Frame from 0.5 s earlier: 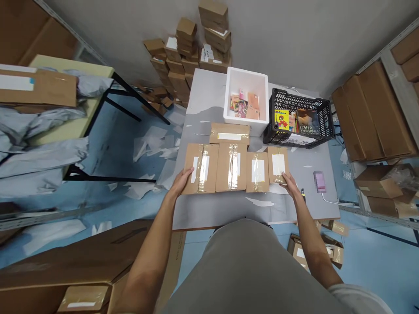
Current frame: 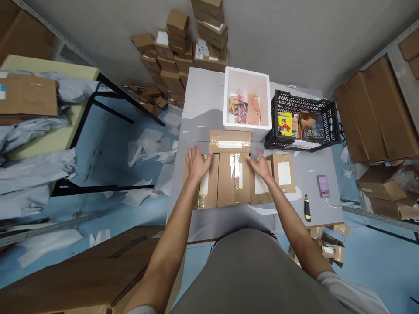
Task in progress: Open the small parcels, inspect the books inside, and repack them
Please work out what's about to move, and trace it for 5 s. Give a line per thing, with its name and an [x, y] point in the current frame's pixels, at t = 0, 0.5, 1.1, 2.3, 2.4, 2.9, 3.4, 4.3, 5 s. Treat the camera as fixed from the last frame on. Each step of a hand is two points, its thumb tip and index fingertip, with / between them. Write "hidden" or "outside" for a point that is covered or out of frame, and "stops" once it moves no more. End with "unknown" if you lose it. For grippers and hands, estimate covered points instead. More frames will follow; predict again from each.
large parcel with two labels: [207, 185] [207, 185] [207, 185] [201, 175] [201, 176] [202, 158] [205, 158] stops
large parcel with narrow label: [234, 179] [234, 179] [234, 179] [235, 175] [234, 175] [236, 157] stops
medium parcel with white label: [259, 186] [259, 186] [259, 186] [262, 178] [262, 177] [263, 162] stops
small parcel with white label: [283, 173] [283, 173] [283, 173] [285, 174] [283, 174] [285, 159] stops
slim oblong taped parcel: [230, 142] [232, 138] [258, 216] [249, 219] [249, 219] [249, 219] [249, 219] [251, 217] [251, 205]
left hand: [211, 153]/[200, 145] [215, 140]/[207, 132] [227, 230]/[224, 212] [196, 192]/[187, 186] [200, 191]/[193, 185] [202, 173]/[193, 166] [203, 189]/[197, 184] [232, 233]/[232, 219] [234, 220]/[232, 214]
right hand: [245, 157]/[255, 149] [249, 143]/[254, 137] [302, 226]/[296, 208] [287, 181]/[288, 177] [285, 182]/[285, 178] [284, 169]/[285, 167] [283, 188]/[284, 184] [270, 230]/[267, 220] [272, 219]/[270, 207]

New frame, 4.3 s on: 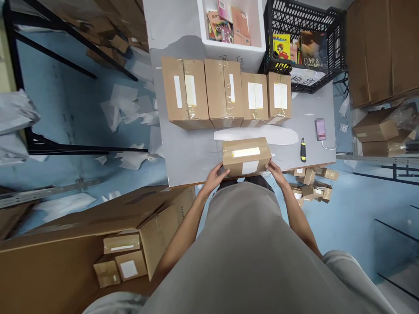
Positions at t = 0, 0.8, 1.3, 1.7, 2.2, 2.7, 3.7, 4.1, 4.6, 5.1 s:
slim oblong taped parcel: [246, 157] [246, 148] [249, 149] [252, 156] [248, 155] [250, 156] [250, 157] [248, 157] [250, 157] [258, 153]
left hand: [229, 170]/[227, 161] [230, 161]/[228, 158] [229, 164]/[228, 160] [232, 162]/[231, 160] [235, 170]/[232, 161] [231, 166]/[230, 160] [220, 165]/[227, 161] [224, 163]/[226, 161] [218, 162]/[220, 161] [234, 156]/[234, 159]
right hand: [265, 165]/[262, 159] [267, 157]/[264, 150] [273, 161]/[267, 151] [275, 160]/[270, 150] [269, 165]/[263, 155] [274, 159]/[266, 155] [273, 159]/[268, 153] [271, 158]/[266, 154] [269, 162]/[262, 156] [281, 156]/[276, 151]

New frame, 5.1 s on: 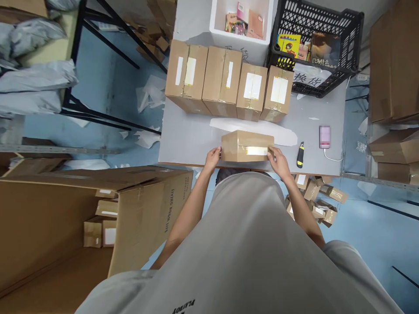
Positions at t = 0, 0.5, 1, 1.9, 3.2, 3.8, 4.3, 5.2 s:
slim oblong taped parcel: [247, 147] [255, 145] [242, 146] [261, 144] [252, 147] [255, 145] [239, 146] [261, 147]
left hand: [221, 145]/[223, 150] [239, 146]/[238, 147] [225, 144]/[225, 147] [240, 144]/[240, 149] [224, 145]/[223, 144] [239, 145]/[235, 145] [223, 145]/[220, 145] [242, 148]/[241, 150]
right hand: [267, 152]/[266, 148] [268, 145]/[269, 143] [254, 144]/[256, 146] [275, 143]/[275, 141] [275, 146]/[275, 149] [266, 143]/[268, 142] [253, 144]/[255, 146] [281, 146]/[281, 145]

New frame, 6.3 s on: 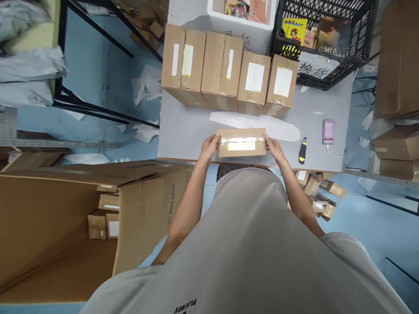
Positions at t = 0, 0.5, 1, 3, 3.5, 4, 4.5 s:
large parcel with two labels: [185, 64] [185, 64] [185, 64] [185, 64] [183, 65] [160, 63] [164, 65]
large parcel with narrow label: [222, 69] [222, 69] [222, 69] [222, 69] [222, 72] [202, 68] [205, 72]
medium parcel with white label: [254, 81] [254, 81] [254, 81] [254, 81] [252, 82] [235, 77] [237, 74]
small parcel with white label: [282, 85] [282, 85] [282, 85] [282, 85] [279, 85] [263, 80] [266, 75]
slim oblong taped parcel: [242, 142] [243, 140] [243, 140] [228, 135] stops
right hand: [267, 133]/[260, 141] [263, 139]/[262, 142] [265, 129]/[261, 136] [262, 128]/[270, 127] [277, 97]/[284, 100] [261, 94]/[268, 93] [290, 140]/[298, 139]

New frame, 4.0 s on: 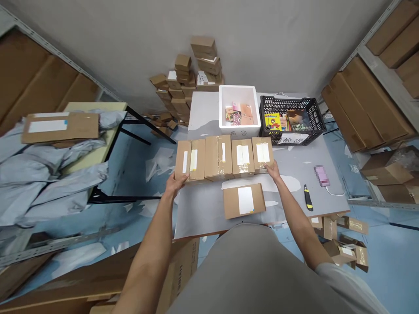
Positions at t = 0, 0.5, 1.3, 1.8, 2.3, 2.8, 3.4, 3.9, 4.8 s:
large parcel with two labels: [190, 160] [192, 171] stops
black and yellow utility knife: [308, 198] [310, 198] [271, 190] [272, 192] [262, 191] [236, 206] [234, 206] [255, 199] [272, 192]
left hand: [192, 172]/[182, 170] [222, 196]/[216, 193] [231, 193]/[224, 190] [228, 200]/[225, 196] [232, 211]/[230, 202] [233, 212]/[233, 202] [235, 211]/[234, 201] [233, 212]/[233, 202] [239, 196]/[231, 190]
right hand: [263, 162]/[267, 158] [296, 189]/[302, 185] [265, 182]/[267, 186] [270, 184]/[270, 186] [261, 192]/[265, 196] [237, 208]/[242, 206] [237, 207]/[242, 202] [256, 200]/[260, 198] [270, 193]/[272, 195]

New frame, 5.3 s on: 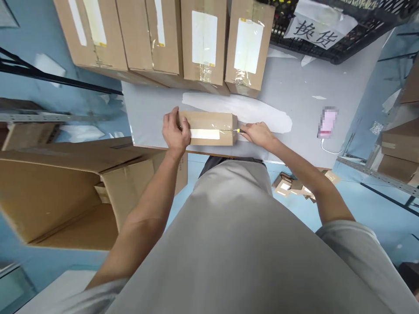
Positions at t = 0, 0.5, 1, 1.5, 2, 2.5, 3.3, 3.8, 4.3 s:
slim oblong taped parcel: [208, 128] [209, 129] [208, 130] [196, 129] [229, 131] [218, 131] [222, 129] [223, 130] [224, 132]
black and yellow utility knife: [242, 131] [251, 131] [250, 138] [237, 136] [247, 134] [243, 141] [204, 140] [204, 139] [202, 145]
left hand: [187, 117]/[180, 108] [186, 116]/[179, 108] [186, 120]/[180, 109] [161, 117]/[166, 107] [208, 120]/[214, 118] [202, 121]/[202, 116] stops
right hand: [239, 134]/[242, 131] [249, 132]/[251, 131] [247, 127]/[245, 135] [234, 122]/[235, 133] [240, 131]/[247, 129] [232, 142]/[241, 135] [196, 143]/[206, 130] [201, 146]/[211, 135] [202, 156]/[209, 144]

